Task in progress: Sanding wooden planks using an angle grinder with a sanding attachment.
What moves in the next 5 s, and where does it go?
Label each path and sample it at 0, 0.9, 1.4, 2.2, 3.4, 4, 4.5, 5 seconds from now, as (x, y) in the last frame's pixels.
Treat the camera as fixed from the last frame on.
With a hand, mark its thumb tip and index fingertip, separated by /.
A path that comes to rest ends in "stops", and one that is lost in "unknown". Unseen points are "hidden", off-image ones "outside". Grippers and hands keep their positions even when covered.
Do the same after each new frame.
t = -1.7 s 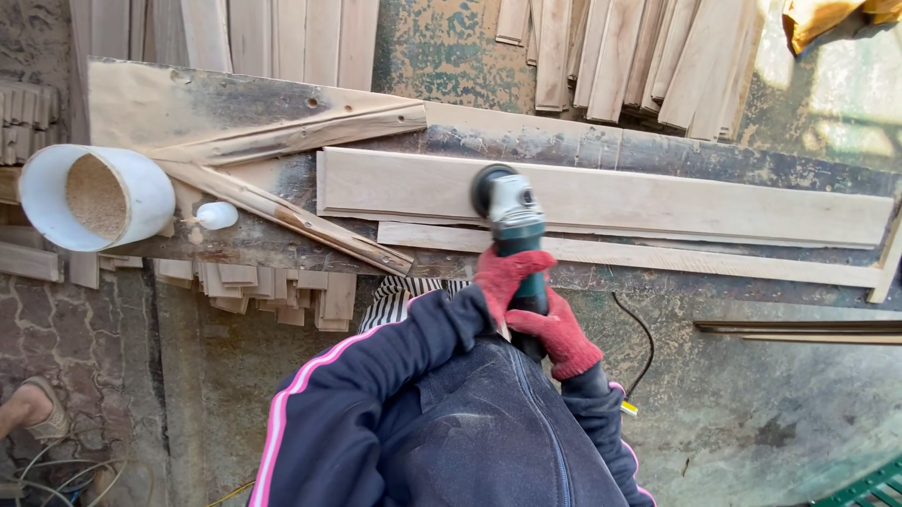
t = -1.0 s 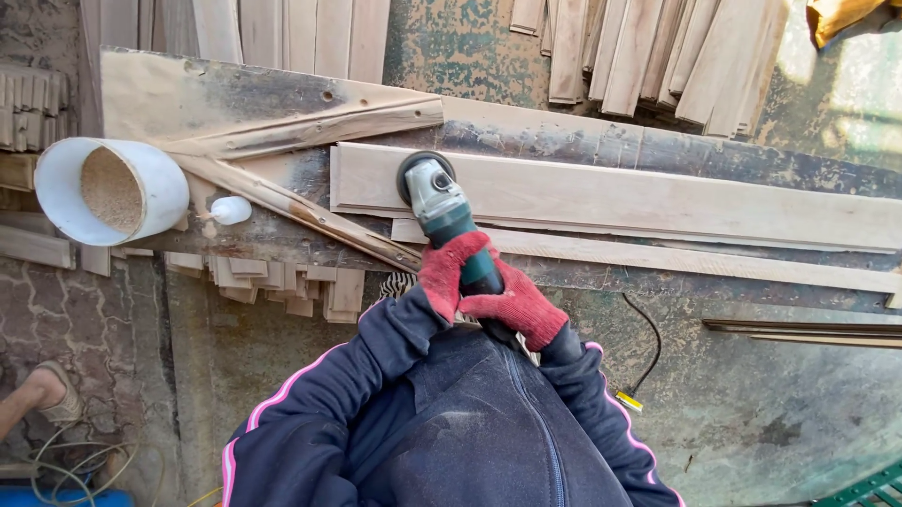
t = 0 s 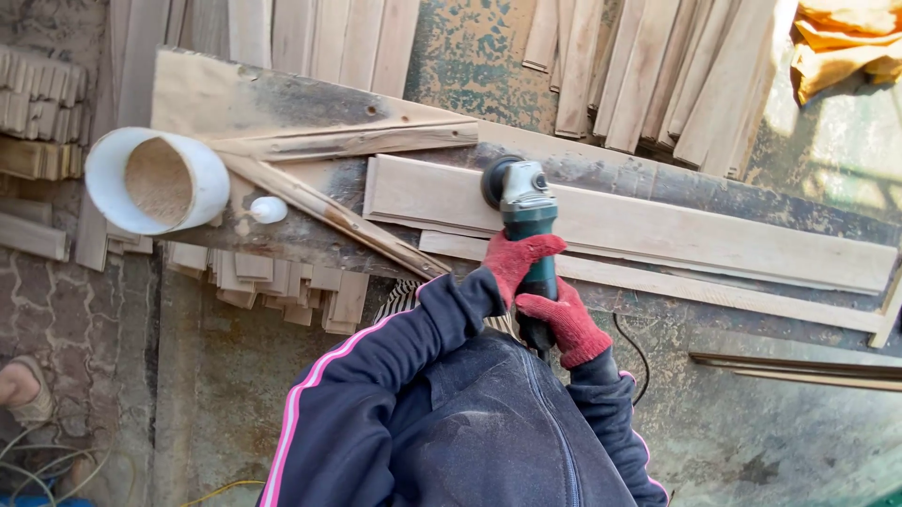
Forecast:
teal angle grinder with sanding disc: (528, 231) (518, 229) (670, 256) (450, 239) (432, 239) (594, 243) (483, 227) (439, 221)
left hand: (557, 241)/(539, 230) (546, 240)/(530, 228) (710, 277)/(670, 257) (484, 246)/(470, 240) (472, 242)/(454, 237) (629, 265)/(604, 244) (512, 233)/(497, 225) (467, 213)/(447, 214)
right hand: (508, 304)/(523, 291) (508, 299)/(522, 284) (627, 308)/(633, 298) (446, 314)/(461, 287) (436, 312)/(450, 283) (565, 290)/(567, 298) (477, 284)/(488, 280) (433, 277)/(451, 269)

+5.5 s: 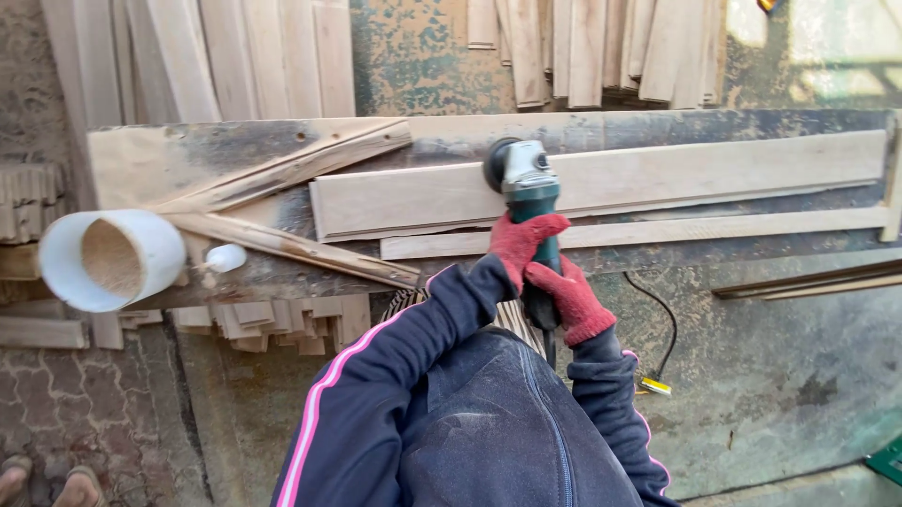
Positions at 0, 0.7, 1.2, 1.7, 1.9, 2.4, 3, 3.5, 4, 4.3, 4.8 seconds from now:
teal angle grinder with sanding disc: (533, 214) (605, 228) (493, 229) (412, 253) (445, 246) (645, 212) (630, 216) (681, 216) (644, 224) (635, 225) (661, 222)
left hand: (562, 223)/(547, 216) (636, 237)/(606, 223) (522, 228)/(505, 222) (437, 242)/(436, 246) (470, 236)/(462, 239) (668, 218)/(646, 209) (653, 218)/(629, 213) (705, 224)/(674, 213) (675, 226)/(646, 217) (667, 228)/(641, 220) (687, 225)/(664, 213)
right hand: (525, 267)/(532, 262) (589, 280)/(592, 280) (486, 284)/(495, 282) (423, 308)/(433, 293) (453, 299)/(464, 288) (652, 256)/(652, 259) (642, 264)/(642, 258) (671, 259)/(669, 263) (645, 268)/(645, 270) (634, 268)/(635, 271) (661, 266)/(661, 271)

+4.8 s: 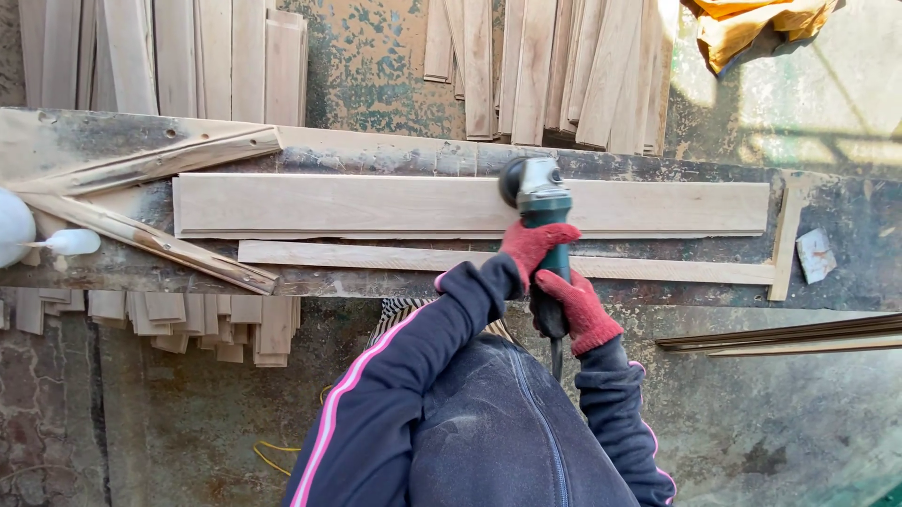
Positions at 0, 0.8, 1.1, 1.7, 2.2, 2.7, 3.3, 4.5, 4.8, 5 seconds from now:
teal angle grinder with sanding disc: (544, 228) (408, 223) (450, 220) (535, 235) (555, 238) (452, 244) (542, 246) (493, 229) (435, 218) (367, 217)
left hand: (570, 232)/(556, 221) (441, 220)/(431, 217) (477, 220)/(466, 214) (567, 245)/(550, 231) (588, 252)/(569, 236) (482, 247)/(468, 241) (577, 258)/(554, 240) (527, 240)/(514, 226) (464, 225)/(456, 217) (399, 214)/(393, 213)
right hand: (534, 275)/(542, 281) (401, 277)/(419, 270) (446, 271)/(458, 268) (519, 288)/(525, 283) (532, 288)/(537, 290) (463, 300)/(471, 286) (525, 298)/(532, 297) (466, 278)/(476, 281) (417, 274)/(430, 269) (361, 270)/(379, 262)

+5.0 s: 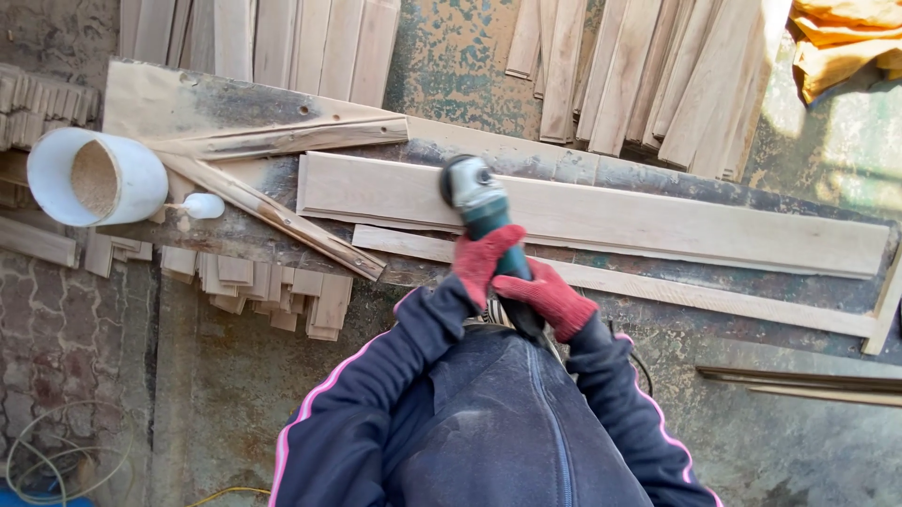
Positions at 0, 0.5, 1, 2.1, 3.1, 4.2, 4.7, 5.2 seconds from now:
teal angle grinder with sanding disc: (489, 228) (529, 228) (664, 262) (585, 250) (680, 275) (578, 263) (685, 275) (534, 244)
left hand: (520, 230)/(506, 225) (558, 230)/(540, 222) (696, 281)/(666, 259) (613, 260)/(592, 248) (705, 291)/(677, 272) (613, 276)/(587, 266) (720, 300)/(687, 276) (560, 247)/(544, 241)
right hand: (488, 286)/(499, 277) (527, 285)/(537, 276) (643, 300)/(640, 304) (576, 300)/(580, 295) (662, 321)/(664, 316) (579, 322)/(582, 306) (655, 318)/(655, 318) (530, 302)/(538, 293)

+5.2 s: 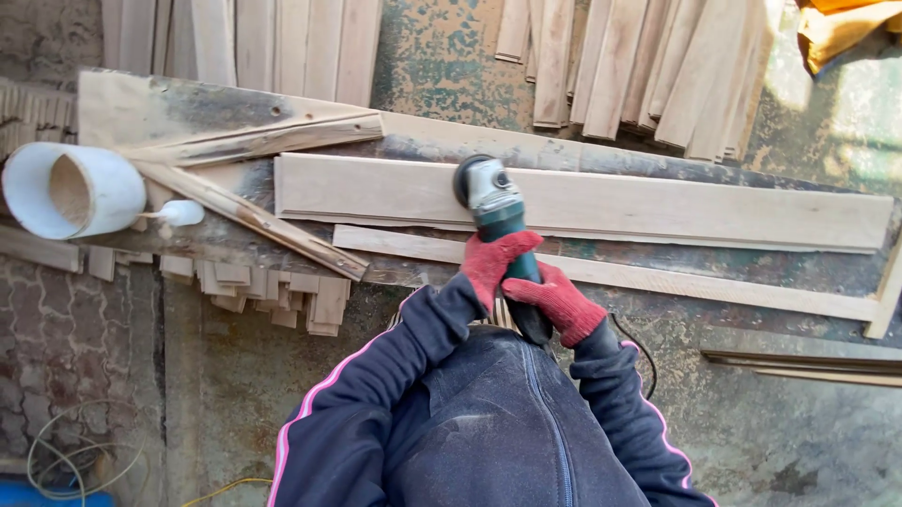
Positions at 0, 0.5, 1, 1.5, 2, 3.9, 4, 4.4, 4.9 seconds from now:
teal angle grinder with sanding disc: (502, 231) (452, 223) (618, 246) (470, 239) (482, 225) outside outside outside outside
long pale grooved wooden plank: (581, 204) (581, 204) (581, 204) (581, 204) (581, 204) hidden hidden (484, 215) (519, 227)
left hand: (531, 233)/(516, 227) (485, 223)/(467, 220) (644, 267)/(622, 246) (502, 251)/(489, 242) (508, 233)/(500, 231) unknown
right hand: (495, 291)/(505, 281) (452, 282)/(465, 270) (589, 299)/(593, 296) (472, 303)/(480, 286) (475, 286)/(485, 271) outside outside/(791, 505) outside/(845, 492) outside/(854, 499)

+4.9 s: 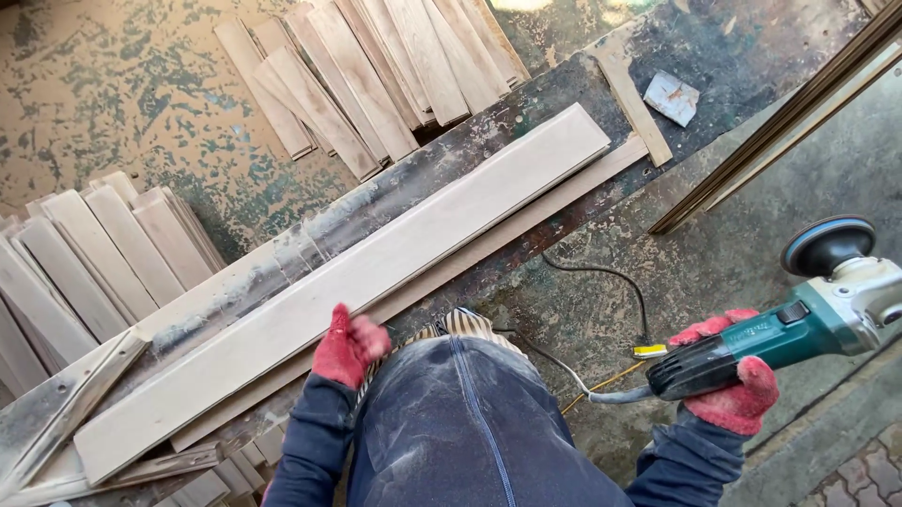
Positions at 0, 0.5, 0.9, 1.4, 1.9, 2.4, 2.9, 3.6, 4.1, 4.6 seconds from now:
teal angle grinder with sanding disc: (789, 324) (764, 355) (725, 333) (567, 278) (360, 343) (318, 336) (336, 315) (284, 349) (245, 376) (237, 382)
long pale grooved wooden plank: (350, 284) (361, 270) (380, 253) (398, 231) (328, 278) stops
left hand: (340, 307)/(353, 321) (345, 277)/(305, 249) (368, 264)/(334, 233) (389, 263)/(350, 228) (325, 356)/(324, 317) (341, 333)/(345, 317) (369, 324)/(366, 306) (312, 349)/(317, 337) (267, 373)/(280, 359) (247, 376)/(261, 363)
right hand: (748, 367)/(739, 315) (730, 393)/(719, 346) (696, 373)/(683, 327) (569, 327)/(551, 287) (369, 395)/(360, 360) (333, 424)/(343, 389) (347, 395)/(355, 368) (297, 430)/(307, 402) (260, 453)/(270, 421) (263, 447)/(275, 418)

